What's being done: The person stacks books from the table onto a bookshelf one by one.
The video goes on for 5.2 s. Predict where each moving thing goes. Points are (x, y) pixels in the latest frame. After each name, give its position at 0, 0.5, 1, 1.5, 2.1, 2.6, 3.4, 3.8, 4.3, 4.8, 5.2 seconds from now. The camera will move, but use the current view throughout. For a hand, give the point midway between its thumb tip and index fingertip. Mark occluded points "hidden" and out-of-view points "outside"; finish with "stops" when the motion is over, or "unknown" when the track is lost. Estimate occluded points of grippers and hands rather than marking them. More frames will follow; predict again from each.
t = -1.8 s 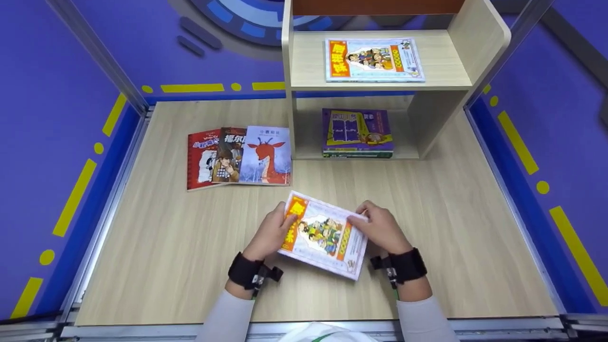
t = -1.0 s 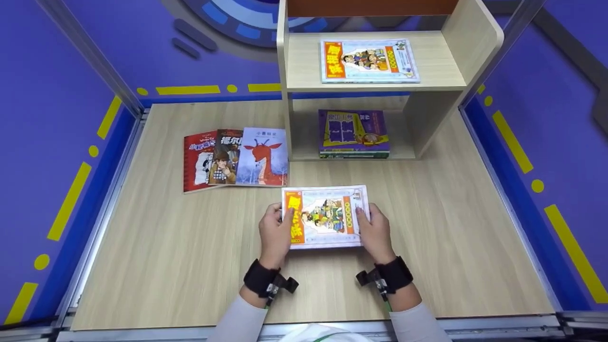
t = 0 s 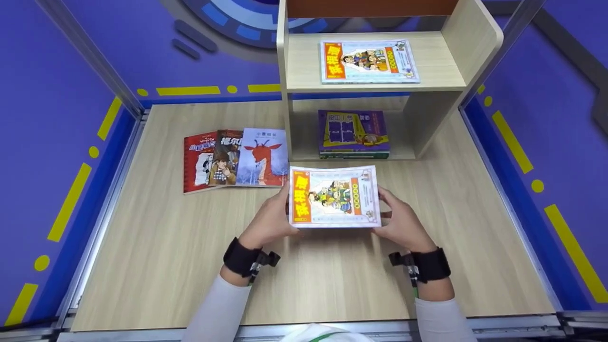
white cartoon book with orange title band: (334, 197) (355, 150) (367, 93) (379, 74) (371, 75) (373, 74) (371, 65) stops
left hand: (303, 206) (314, 161) (335, 107) (343, 89) (335, 86) (338, 85) (334, 81) (331, 79) (331, 77) (330, 78) (326, 77)
right hand: (375, 210) (404, 167) (417, 109) (421, 86) (414, 88) (412, 87) (414, 80) stops

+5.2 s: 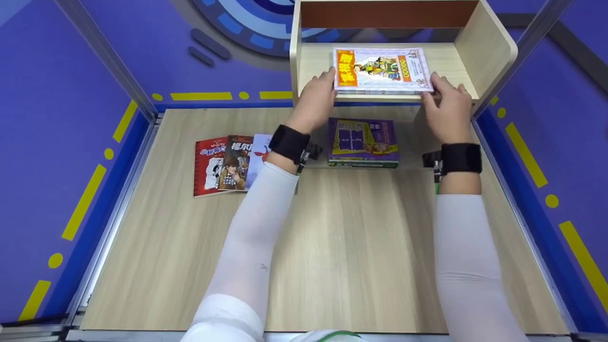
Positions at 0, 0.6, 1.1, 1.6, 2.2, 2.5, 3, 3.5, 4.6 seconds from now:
pale blue book with red deer: (258, 155) (258, 155) (258, 155) (258, 155) (276, 164) (275, 163) (277, 165) (273, 177) (342, 243)
left hand: (337, 84) (318, 166) (303, 207) (291, 202) (260, 174) (261, 176) (258, 177) (254, 191) (301, 237)
right hand: (428, 87) (389, 153) (347, 207) (330, 198) (300, 184) (294, 185) (294, 187) (293, 197) (355, 217)

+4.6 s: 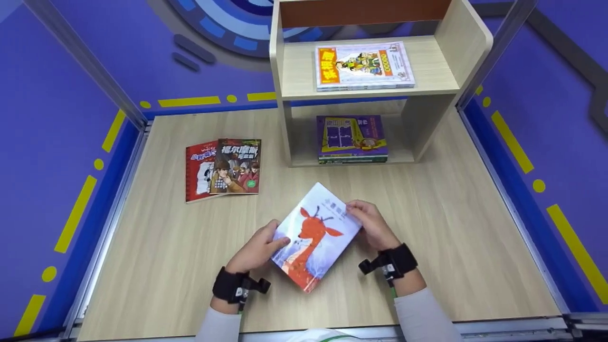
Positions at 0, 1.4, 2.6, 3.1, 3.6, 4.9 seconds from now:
pale blue book with red deer: (316, 237) (323, 238) (324, 247) (323, 220) (313, 201) (346, 203)
left hand: (294, 235) (308, 229) (327, 217) (309, 196) (289, 194) (310, 202)
right hand: (346, 213) (351, 214) (347, 214) (360, 199) (368, 200) (382, 203)

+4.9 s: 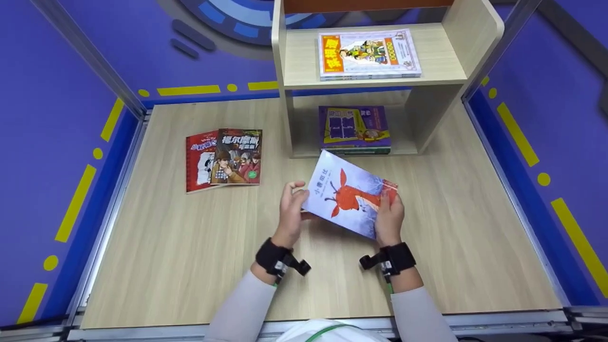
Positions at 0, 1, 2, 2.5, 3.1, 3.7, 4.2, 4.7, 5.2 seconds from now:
pale blue book with red deer: (349, 195) (338, 198) (351, 164) (368, 125) (377, 73) (372, 65) (373, 64) (372, 62) (371, 57)
left hand: (312, 194) (310, 197) (321, 181) (328, 142) (337, 90) (336, 77) (335, 78) (336, 78) (331, 75)
right hand: (385, 195) (377, 190) (390, 176) (412, 139) (423, 87) (411, 79) (414, 76) (414, 75) (418, 73)

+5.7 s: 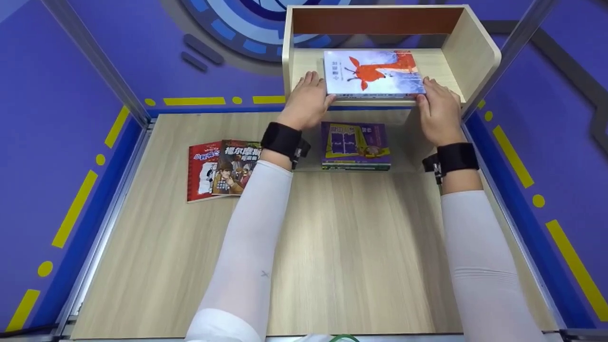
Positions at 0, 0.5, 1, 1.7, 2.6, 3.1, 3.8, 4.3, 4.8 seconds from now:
dark detective comic book: (237, 167) (237, 167) (237, 167) (237, 167) (237, 167) (237, 167) (240, 174) (251, 189) (276, 203)
left hand: (333, 92) (332, 92) (331, 91) (326, 105) (299, 200) (252, 180) (227, 179) (233, 195) (257, 210)
right hand: (422, 93) (422, 91) (422, 92) (424, 98) (347, 185) (281, 187) (267, 192) (277, 202) (298, 208)

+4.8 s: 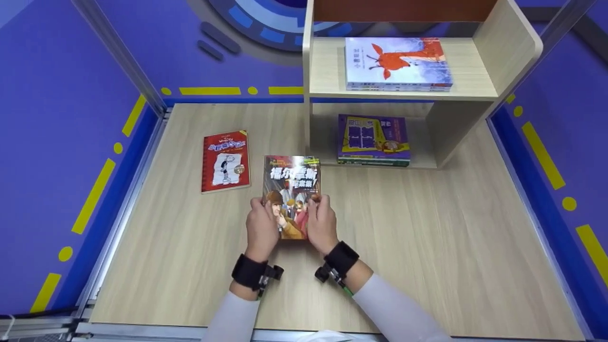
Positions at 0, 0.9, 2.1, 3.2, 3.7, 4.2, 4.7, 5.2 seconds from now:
dark detective comic book: (292, 198) (346, 223) (349, 217) (359, 197) (365, 196) (390, 145) (402, 91) (406, 84)
left hand: (271, 204) (314, 191) (317, 203) (322, 202) (328, 204) (341, 153) (353, 105) (362, 99)
right hand: (313, 203) (366, 221) (380, 220) (395, 212) (403, 211) (432, 162) (443, 111) (444, 97)

